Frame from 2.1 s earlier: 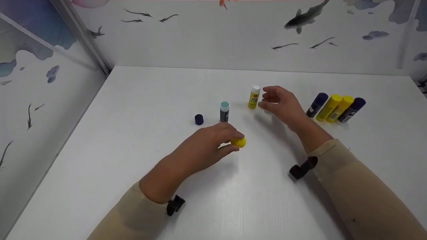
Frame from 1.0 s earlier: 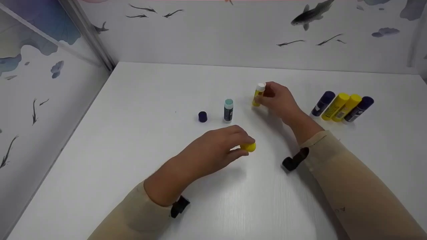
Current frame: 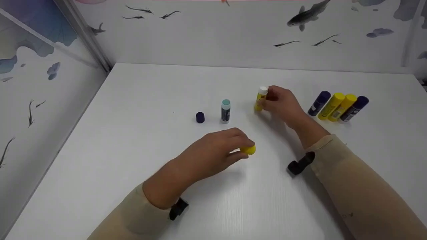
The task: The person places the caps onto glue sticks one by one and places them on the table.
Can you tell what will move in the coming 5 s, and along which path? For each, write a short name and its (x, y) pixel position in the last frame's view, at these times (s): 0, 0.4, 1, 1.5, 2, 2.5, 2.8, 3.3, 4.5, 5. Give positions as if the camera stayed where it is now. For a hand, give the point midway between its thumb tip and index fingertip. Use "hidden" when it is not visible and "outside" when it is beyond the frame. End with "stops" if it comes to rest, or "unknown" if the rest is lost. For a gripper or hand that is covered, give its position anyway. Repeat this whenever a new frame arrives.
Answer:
yellow cap: (249, 149) (250, 150) (250, 151) (251, 150) (253, 149) (255, 146) (256, 145) (258, 145) (258, 152) (259, 155)
yellow glue stick: (261, 100) (265, 104) (270, 116) (273, 127) (283, 132) (283, 141) (278, 146) (274, 152) (282, 155) (284, 158)
left hand: (252, 154) (253, 156) (253, 156) (254, 156) (256, 156) (258, 152) (259, 151) (260, 151) (260, 157) (260, 160)
right hand: (262, 99) (265, 104) (270, 117) (272, 127) (282, 134) (282, 144) (277, 149) (272, 157) (274, 159) (277, 161)

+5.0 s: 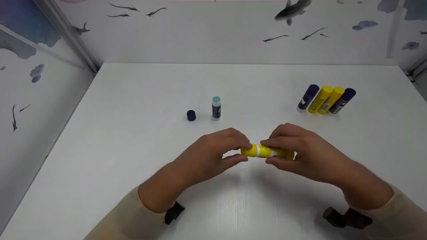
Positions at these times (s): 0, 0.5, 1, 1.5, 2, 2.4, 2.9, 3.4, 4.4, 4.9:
yellow cap: (250, 151) (253, 154) (255, 157) (254, 157) (255, 157) (256, 158) (261, 156) (267, 154) (291, 141) (306, 128)
yellow glue stick: (275, 153) (278, 156) (279, 159) (280, 159) (280, 159) (281, 160) (284, 159) (291, 157) (312, 146) (321, 137)
left hand: (251, 155) (254, 158) (256, 161) (257, 162) (258, 161) (259, 162) (258, 159) (256, 155) (234, 130) (223, 117)
right hand: (268, 156) (269, 159) (269, 162) (270, 162) (270, 162) (271, 163) (275, 162) (282, 161) (303, 150) (315, 138)

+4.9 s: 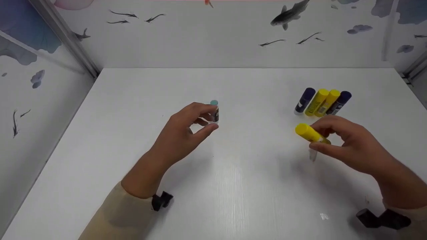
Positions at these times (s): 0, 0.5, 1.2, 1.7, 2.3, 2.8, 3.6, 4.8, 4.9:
yellow cap: (303, 131) (322, 119) (349, 99) (365, 92) (376, 94) (370, 96) (361, 97) (357, 98) (357, 99)
yellow glue stick: (318, 139) (326, 130) (343, 118) (353, 112) (360, 110) (356, 111) (348, 110) stops
left hand: (220, 121) (212, 115) (207, 111) (205, 110) (202, 112) (201, 116) (198, 117) (199, 121) (199, 122)
right hand: (311, 141) (322, 131) (340, 113) (351, 107) (359, 102) (355, 104) (347, 105) (344, 107) (344, 107)

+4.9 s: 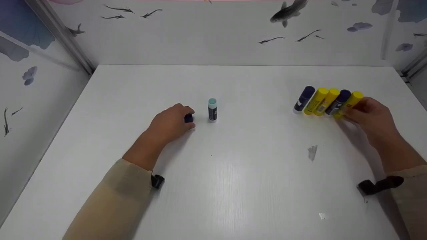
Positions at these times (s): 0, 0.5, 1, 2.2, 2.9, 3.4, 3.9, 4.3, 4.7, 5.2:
dark blue cap: (189, 118) (189, 119) (188, 120) (188, 118) (192, 118) (194, 117) (193, 115) (191, 115) (185, 111) (182, 110)
left hand: (197, 120) (197, 122) (196, 122) (196, 120) (199, 120) (201, 120) (200, 119) (198, 118) (192, 114) (188, 113)
right hand: (343, 105) (344, 106) (346, 107) (364, 105) (350, 108) (332, 110) (313, 109) (298, 109) (280, 110) (265, 112)

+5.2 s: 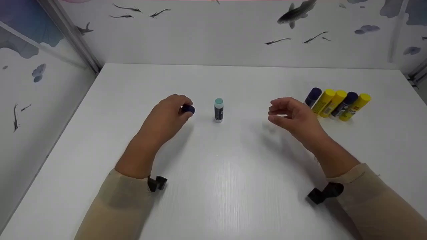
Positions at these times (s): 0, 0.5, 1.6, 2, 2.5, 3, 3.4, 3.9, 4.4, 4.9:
dark blue cap: (188, 109) (185, 108) (179, 107) (178, 106) (178, 106) (178, 106) (179, 107) (179, 107) (181, 107) (186, 108)
dark blue glue stick: (219, 111) (219, 111) (219, 111) (219, 111) (219, 110) (219, 110) (218, 110) (219, 112) (221, 113) (233, 114)
left hand: (195, 112) (191, 111) (186, 109) (185, 109) (185, 108) (185, 109) (185, 110) (186, 110) (188, 110) (192, 112)
right hand: (271, 112) (256, 113) (237, 109) (232, 109) (223, 109) (219, 112) (219, 112) (219, 113) (223, 114) (233, 115)

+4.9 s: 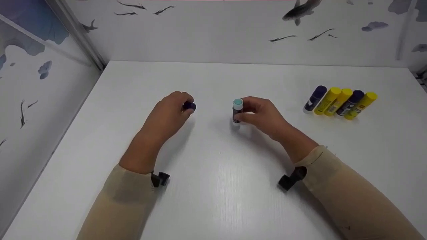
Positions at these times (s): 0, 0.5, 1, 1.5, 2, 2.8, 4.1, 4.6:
dark blue cap: (189, 106) (193, 107) (202, 110) (213, 113) (231, 120) (249, 129) (260, 138) (261, 138)
dark blue glue stick: (237, 112) (250, 115) (262, 120) (274, 127) (281, 130) (279, 136) (279, 144) (286, 143)
left hand: (196, 109) (200, 111) (207, 114) (219, 118) (235, 124) (253, 134) (262, 143) (264, 142)
right hand: (237, 113) (250, 117) (261, 122) (273, 130) (279, 134) (275, 140) (271, 147) (277, 146)

